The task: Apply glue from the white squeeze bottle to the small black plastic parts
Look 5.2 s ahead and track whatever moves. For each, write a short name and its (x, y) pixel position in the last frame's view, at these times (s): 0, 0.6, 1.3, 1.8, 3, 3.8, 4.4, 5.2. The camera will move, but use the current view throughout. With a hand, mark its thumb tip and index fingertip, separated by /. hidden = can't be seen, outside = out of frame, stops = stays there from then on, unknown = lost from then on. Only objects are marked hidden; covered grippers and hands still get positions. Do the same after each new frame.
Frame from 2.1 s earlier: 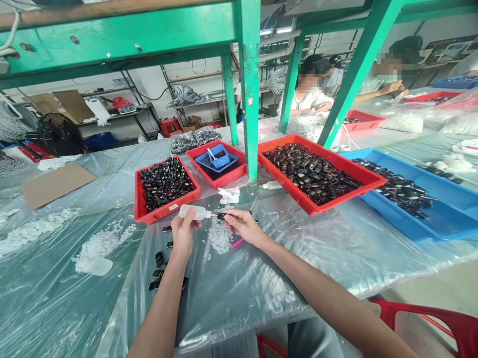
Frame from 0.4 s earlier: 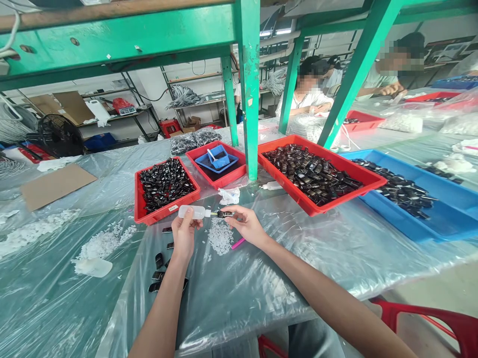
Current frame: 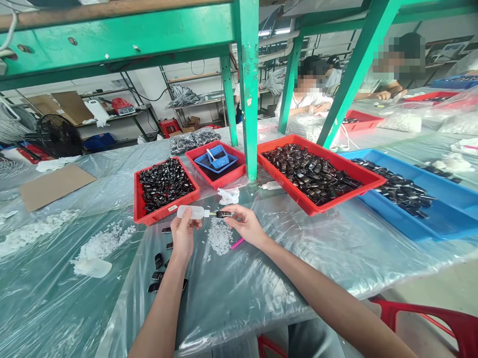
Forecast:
white glue squeeze bottle: (192, 212) (184, 212) (160, 212) (155, 213) (161, 212) (183, 211) (190, 212) (192, 212)
small black plastic part: (223, 214) (233, 205) (248, 226) (248, 226) hidden hidden hidden hidden
small black plastic part: hidden hidden hidden (183, 236) (227, 228) (226, 213) (221, 213) (222, 214)
left hand: (191, 208)/(196, 213) (183, 206)/(187, 212) (147, 206)/(160, 210) (141, 208)/(156, 212) (150, 207)/(161, 212) (176, 206)/(181, 210) (187, 206)/(191, 212) (191, 207)/(195, 213)
right hand: (223, 218)/(221, 212) (235, 208)/(233, 205) (213, 244)/(209, 243) (178, 242)/(179, 235) (224, 231)/(223, 233) (227, 215)/(223, 214) (220, 216)/(219, 215) (221, 215)/(218, 215)

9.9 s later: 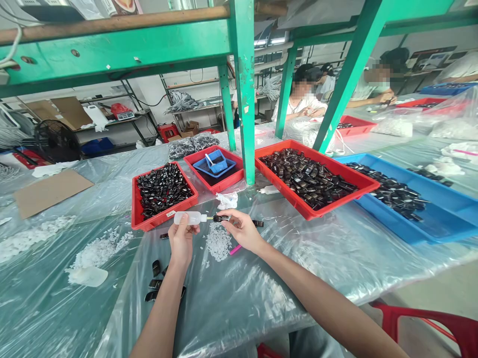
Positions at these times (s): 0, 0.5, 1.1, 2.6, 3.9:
white glue squeeze bottle: (190, 218) (189, 218) (189, 218) (190, 218) (156, 218)
small black plastic part: (220, 218) (220, 218) (220, 218) (220, 218) (249, 232)
left hand: (189, 214)/(192, 218) (189, 213)/(192, 217) (187, 212)/(191, 216) (189, 214)/(191, 217) (143, 214)/(154, 216)
right hand: (221, 222)/(216, 216) (222, 222)/(217, 215) (222, 222)/(216, 215) (222, 222)/(217, 215) (215, 264)/(212, 261)

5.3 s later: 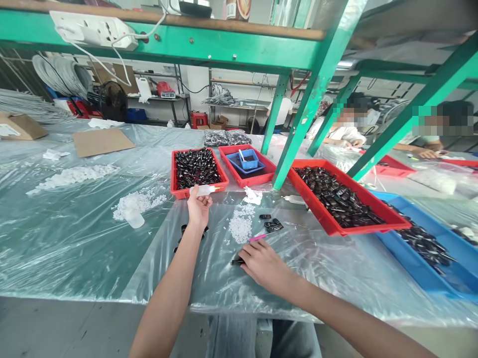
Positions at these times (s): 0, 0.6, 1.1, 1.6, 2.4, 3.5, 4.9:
small black plastic part: (238, 262) (253, 246) (268, 252) (268, 250) (259, 236) (262, 250) (249, 225)
right hand: (242, 265)/(244, 260) (254, 250)/(248, 239) (267, 253)/(261, 251) (271, 254)/(268, 249) (263, 237)/(252, 235) (258, 252)/(256, 248) (244, 223)/(249, 232)

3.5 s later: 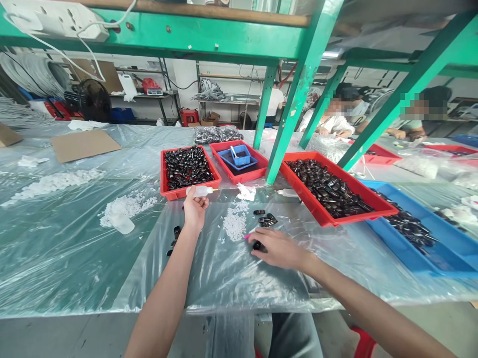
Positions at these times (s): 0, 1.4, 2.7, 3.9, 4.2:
white glue squeeze bottle: (201, 192) (203, 192) (219, 197) stops
small black plastic part: (258, 246) (244, 222) (249, 210) (245, 215) (245, 215)
left hand: (195, 184)/(199, 190) (197, 185)/(201, 190) (218, 190)/(219, 197) (223, 194)/(223, 196) (222, 193)/(222, 199)
right hand: (254, 248)/(251, 244) (238, 220)/(244, 229) (249, 211)/(247, 221) (244, 216)/(240, 223) (245, 216)/(240, 223)

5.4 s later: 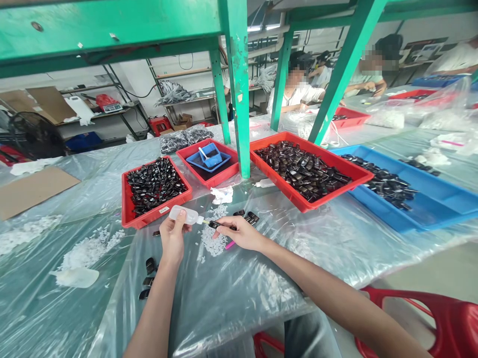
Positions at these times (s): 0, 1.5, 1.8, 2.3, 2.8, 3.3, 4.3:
right hand: (215, 227)/(213, 237) (216, 224)/(211, 219) (216, 226)/(214, 219) (216, 226)/(218, 218) stops

